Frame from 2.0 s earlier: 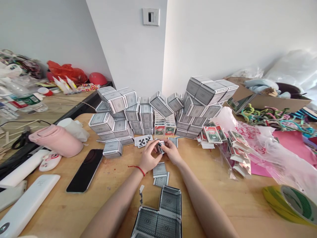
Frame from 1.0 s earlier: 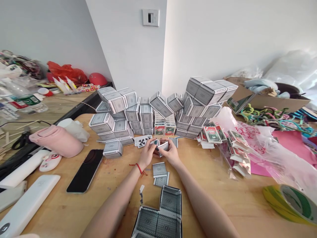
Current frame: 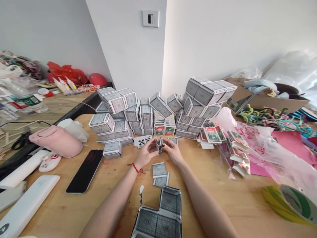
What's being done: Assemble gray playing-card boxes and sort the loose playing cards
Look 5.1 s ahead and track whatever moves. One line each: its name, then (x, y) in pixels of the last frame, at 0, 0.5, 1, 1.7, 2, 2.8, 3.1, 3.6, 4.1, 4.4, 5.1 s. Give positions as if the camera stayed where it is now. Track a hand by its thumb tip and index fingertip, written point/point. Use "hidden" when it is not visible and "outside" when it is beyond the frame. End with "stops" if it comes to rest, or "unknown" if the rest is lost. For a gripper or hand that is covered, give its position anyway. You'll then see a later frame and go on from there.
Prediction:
right hand: (163, 145)/(161, 140) (163, 145)/(160, 139) (163, 145)/(160, 144) (162, 146)/(162, 147) (163, 145)/(164, 148) (161, 146)/(156, 147) (161, 146)/(157, 150) (161, 147)/(158, 146) (162, 147)/(158, 146) (162, 147)/(158, 147) (161, 147)/(160, 143)

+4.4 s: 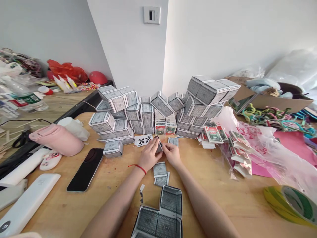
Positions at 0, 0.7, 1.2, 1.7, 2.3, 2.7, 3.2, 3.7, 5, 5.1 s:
left hand: (160, 152)/(160, 139) (157, 149)/(160, 138) (157, 149)/(162, 140) (156, 150)/(161, 141) (158, 149)/(160, 147) (158, 150)/(159, 147) (158, 148)/(159, 145) (157, 147)/(157, 144) (153, 143)/(154, 142) (153, 143)/(154, 142)
right hand: (162, 146)/(159, 146) (162, 146)/(160, 142) (162, 146)/(161, 141) (162, 146)/(162, 140) (162, 144)/(165, 146) (163, 144)/(163, 149) (163, 144)/(162, 148) (162, 143)/(161, 147) (159, 149)/(158, 147) (159, 149)/(158, 147)

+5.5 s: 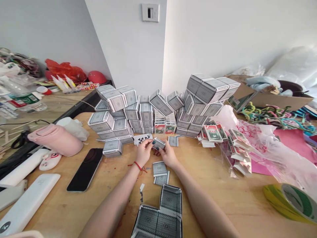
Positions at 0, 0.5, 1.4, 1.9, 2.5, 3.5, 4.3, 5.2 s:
right hand: (159, 149)/(158, 144) (158, 148)/(159, 146) (160, 144)/(159, 147) (160, 144)/(158, 147) (159, 145)/(158, 147) (158, 147)/(157, 147) (162, 142)/(158, 149) (161, 143)/(160, 148)

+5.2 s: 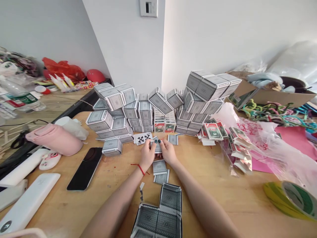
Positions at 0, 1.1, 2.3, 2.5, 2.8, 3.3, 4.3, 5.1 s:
pair of club playing cards: (143, 138) (143, 138) (143, 138) (143, 138) (143, 138) (143, 138) (146, 137) (152, 139)
left hand: (155, 143)/(155, 144) (149, 141)/(151, 144) (154, 143)/(155, 145) (152, 142)/(154, 146) (153, 142)/(155, 146) (153, 141)/(154, 146) (147, 145)/(147, 134) (150, 145)/(156, 143)
right hand: (160, 141)/(160, 147) (156, 144)/(156, 148) (160, 141)/(159, 150) (161, 141)/(159, 151) (160, 142)/(159, 148) (160, 143)/(157, 147) (169, 142)/(167, 140) (166, 140)/(164, 147)

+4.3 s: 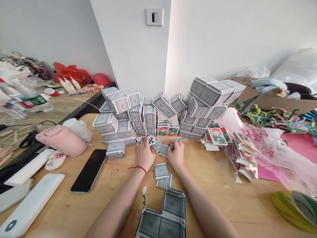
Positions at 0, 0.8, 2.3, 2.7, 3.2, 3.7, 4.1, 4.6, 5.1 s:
pair of club playing cards: (150, 140) (156, 143) (161, 147) stops
left hand: (150, 148)/(150, 137) (153, 148)/(159, 147) (155, 149)/(160, 151) (157, 149)/(162, 146) (157, 146)/(156, 143) (157, 145)/(154, 151) stops
right hand: (172, 146)/(170, 143) (169, 143)/(167, 150) (171, 142)/(169, 147) (166, 145)/(166, 145) stops

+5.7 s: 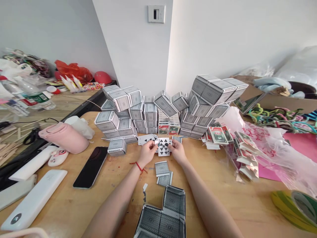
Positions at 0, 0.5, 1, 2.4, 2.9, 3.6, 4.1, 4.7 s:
left hand: (158, 146)/(155, 149) (158, 146)/(158, 149) (161, 149)/(162, 147) (157, 143)/(157, 152) (156, 144)/(156, 149) (158, 146)/(158, 150) (160, 146)/(159, 148) (156, 146)/(157, 147)
right hand: (167, 145)/(166, 142) (166, 146)/(167, 144) (166, 147)/(167, 145) (163, 148)/(163, 146) (165, 147)/(161, 144) (165, 148)/(162, 147) (166, 145)/(163, 147) (164, 147)/(163, 150)

